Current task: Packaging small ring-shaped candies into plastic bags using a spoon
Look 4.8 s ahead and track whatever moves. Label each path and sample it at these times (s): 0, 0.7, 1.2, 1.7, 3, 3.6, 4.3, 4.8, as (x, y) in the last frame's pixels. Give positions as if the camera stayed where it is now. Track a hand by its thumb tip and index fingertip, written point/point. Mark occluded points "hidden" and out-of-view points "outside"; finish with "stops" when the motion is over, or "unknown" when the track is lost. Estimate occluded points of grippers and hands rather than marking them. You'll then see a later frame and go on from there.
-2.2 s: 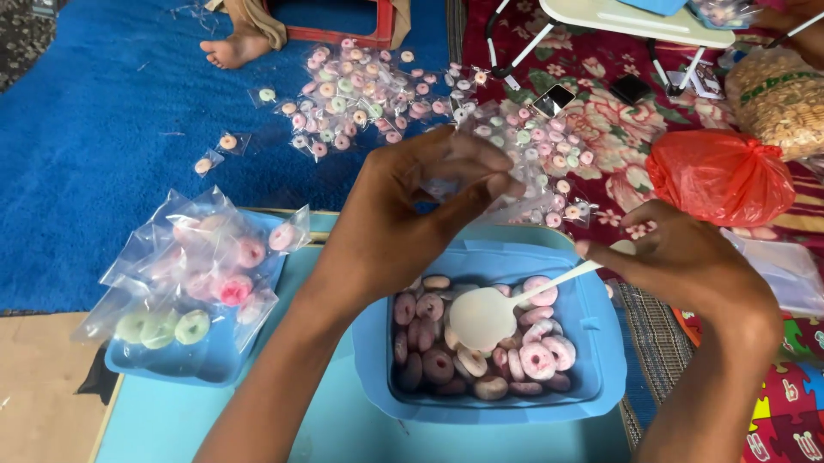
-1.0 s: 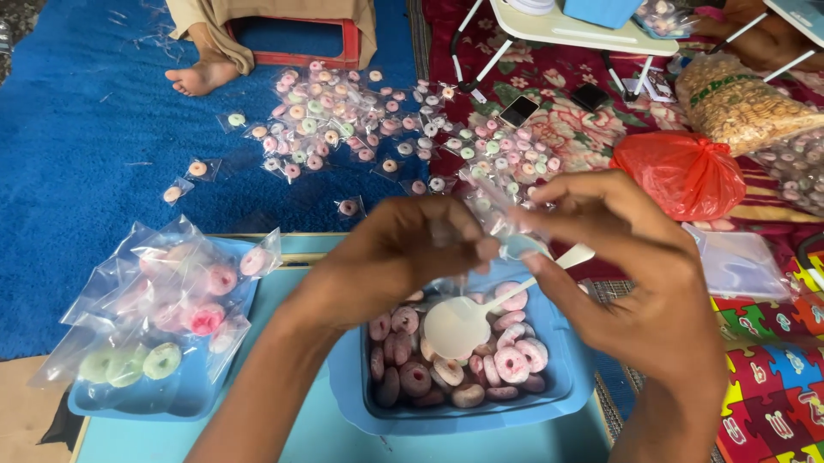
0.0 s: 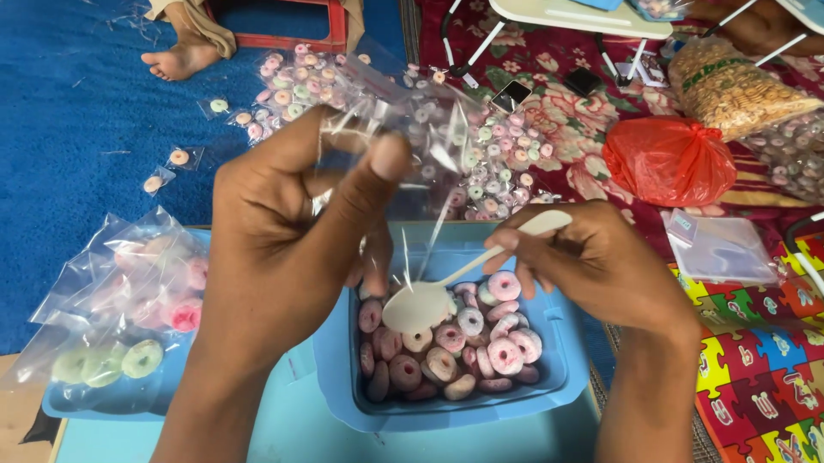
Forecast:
white plastic spoon: (463, 270) (472, 258) (459, 254) (460, 251) (617, 164) (598, 171) (589, 180) (585, 178)
small clear plastic bag: (412, 161) (409, 159) (422, 166) (433, 169) (450, 211) (462, 236) (459, 223) (446, 210)
peach ring candy: hidden (374, 313) (382, 306) (379, 307) (511, 175) (486, 198) (485, 211) (466, 212)
left hand: (402, 155)/(398, 188) (396, 151)/(392, 185) (419, 166)/(405, 209) (429, 172)/(366, 221) (448, 225)/(448, 229) (474, 248)/(465, 247) (478, 247)/(463, 253) (479, 241)/(453, 197)
right hand: (500, 242)/(486, 261) (506, 204)/(503, 246) (484, 200)/(485, 238) (492, 197)/(485, 234) (738, 133)/(701, 160) (706, 129)/(660, 168) (690, 131)/(654, 178) (682, 128)/(643, 174)

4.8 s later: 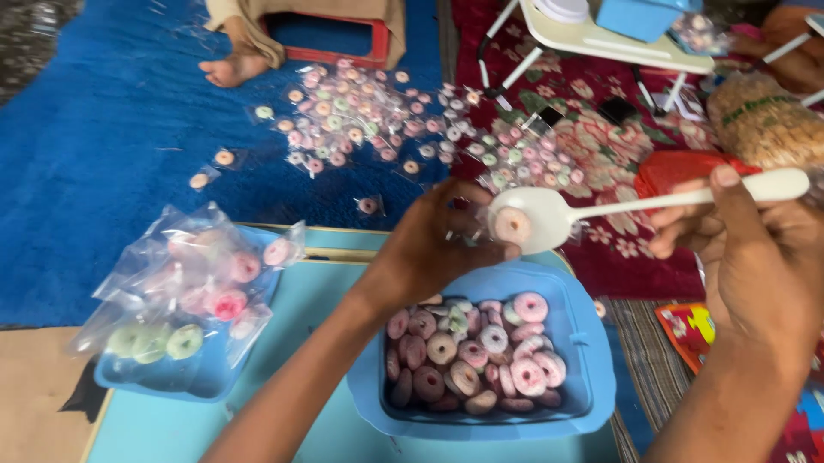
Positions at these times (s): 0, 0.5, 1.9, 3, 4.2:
white plastic spoon: (618, 207) (609, 214) (534, 296) (540, 312) (540, 312)
small clear plastic bag: (483, 225) (491, 241) (467, 221) (530, 237) (520, 277)
peach ring candy: (511, 225) (511, 235) (481, 222) (521, 268) (513, 300)
left hand: (513, 257)/(489, 213) (515, 266)/(532, 224) (479, 212)/(483, 153) (513, 227)/(524, 230) (521, 252)/(535, 252)
right hand: (719, 166)/(677, 207) (704, 175)/(663, 200) (577, 259)/(579, 266) (570, 217)/(591, 208) (548, 231)/(540, 242)

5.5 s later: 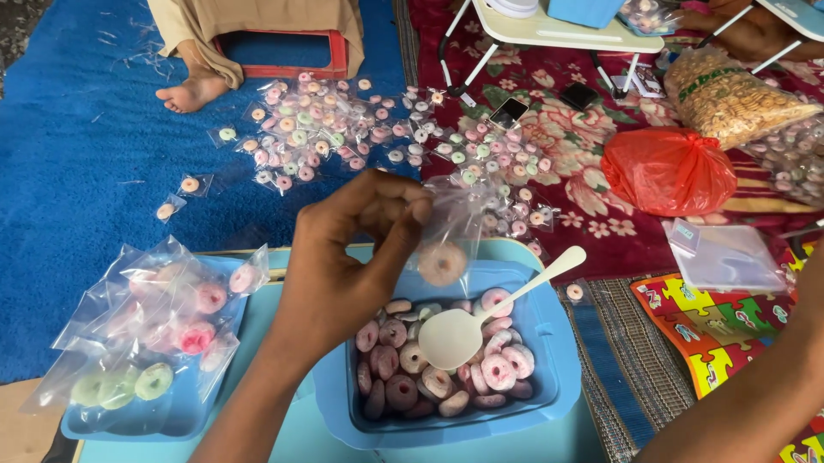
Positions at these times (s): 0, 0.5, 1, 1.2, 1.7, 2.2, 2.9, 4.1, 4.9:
small clear plastic bag: (448, 234) (427, 195) (436, 212) (464, 228) (478, 240) (486, 245) (498, 279) (481, 314) (467, 321)
peach ring candy: (442, 262) (420, 215) (430, 234) (459, 254) (474, 261) (487, 261) (493, 295) (484, 335) (474, 339)
left hand: (423, 209)/(428, 213) (404, 185)/(406, 186) (417, 197)/(417, 193) (437, 215)/(438, 207) (449, 217)/(460, 212) (445, 231)/(456, 214) (467, 264)/(471, 243) (482, 287)/(482, 284) (474, 303)/(476, 304)

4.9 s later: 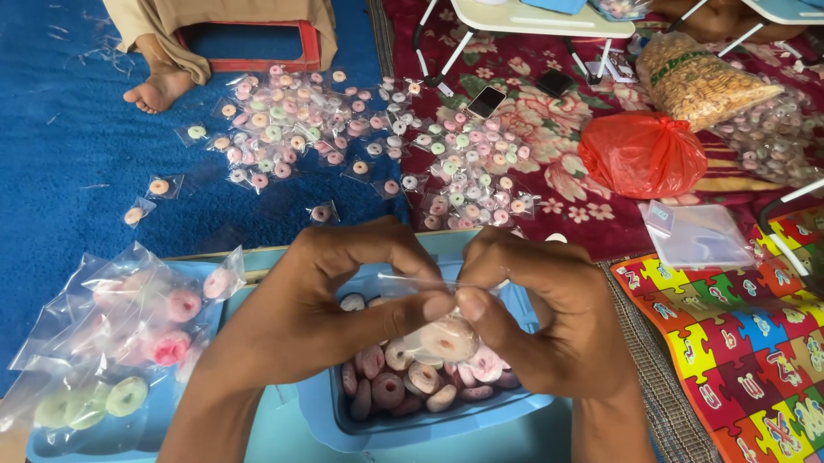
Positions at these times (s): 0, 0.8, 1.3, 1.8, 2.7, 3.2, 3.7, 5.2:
small clear plastic bag: (440, 322) (373, 221) (104, 399) (123, 417) (119, 404) hidden hidden (132, 403)
peach ring candy: (448, 340) (208, 388) (115, 407) (132, 422) (126, 406) hidden hidden (133, 408)
bagged bright pink candy: (169, 347) (169, 347) (169, 347) (169, 347) (169, 347) (169, 347) hidden (193, 290)
left hand: (446, 303)/(449, 303) (341, 250)/(355, 248) (85, 417)/(85, 421) (145, 413)/(33, 423) (137, 394)/(94, 406) (222, 382)/(181, 360) (170, 338)/(132, 327) (177, 297)/(179, 282)
right hand: (459, 294)/(472, 315) (641, 194)/(617, 266) (630, 254)/(613, 265) outside outside outside outside outside

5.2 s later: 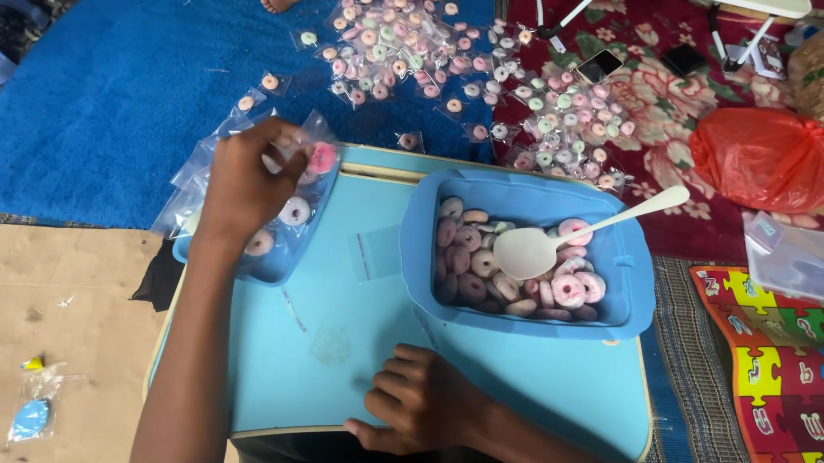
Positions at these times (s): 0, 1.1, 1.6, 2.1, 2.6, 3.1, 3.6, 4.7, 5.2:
white plastic spoon: (579, 233) (579, 233) (579, 233) (579, 233) (579, 233) (594, 177) (538, 170) (522, 193) (533, 219)
small clear plastic bag: (377, 253) (384, 240) (357, 184) (395, 199) (420, 212) (422, 210) (408, 207) stops
left hand: (303, 161)/(308, 147) (394, 262)/(378, 226) (350, 205)/(350, 173) (404, 206)/(391, 220) (417, 218)/(423, 212) (424, 215)/(418, 231) (412, 209)/(412, 232) (412, 210)/(416, 236) (410, 211)/(413, 240)
right hand: (343, 424)/(396, 416) (345, 418)/(391, 414) (346, 416)/(398, 414) (355, 429)/(416, 417) (703, 213)/(693, 235) (672, 120)/(676, 126) (577, 179)/(593, 156) (554, 151)/(551, 181) (561, 188)/(575, 237)

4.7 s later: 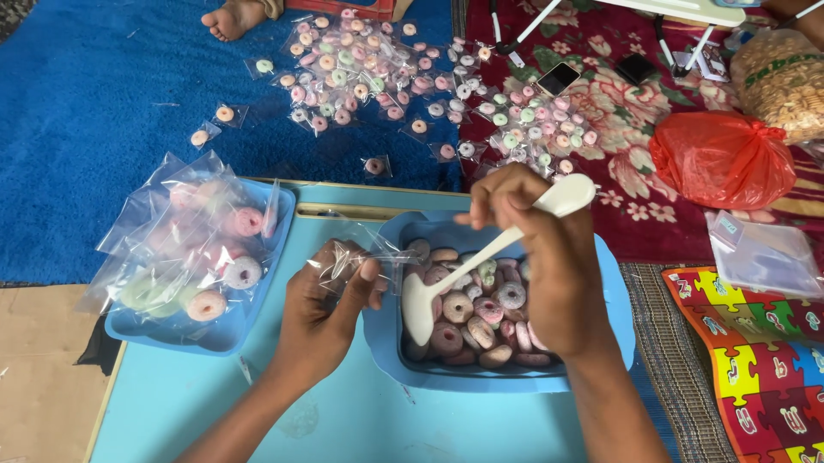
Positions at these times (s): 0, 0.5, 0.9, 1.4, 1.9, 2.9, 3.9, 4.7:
white plastic spoon: (483, 253) (499, 265) (587, 229) (508, 223) (573, 213) hidden (573, 304) (555, 361)
right hand: (514, 202)/(514, 234) (527, 229)/(546, 279) (626, 187)/(622, 248) (536, 184)/(534, 227) (629, 163)/(615, 217) unknown

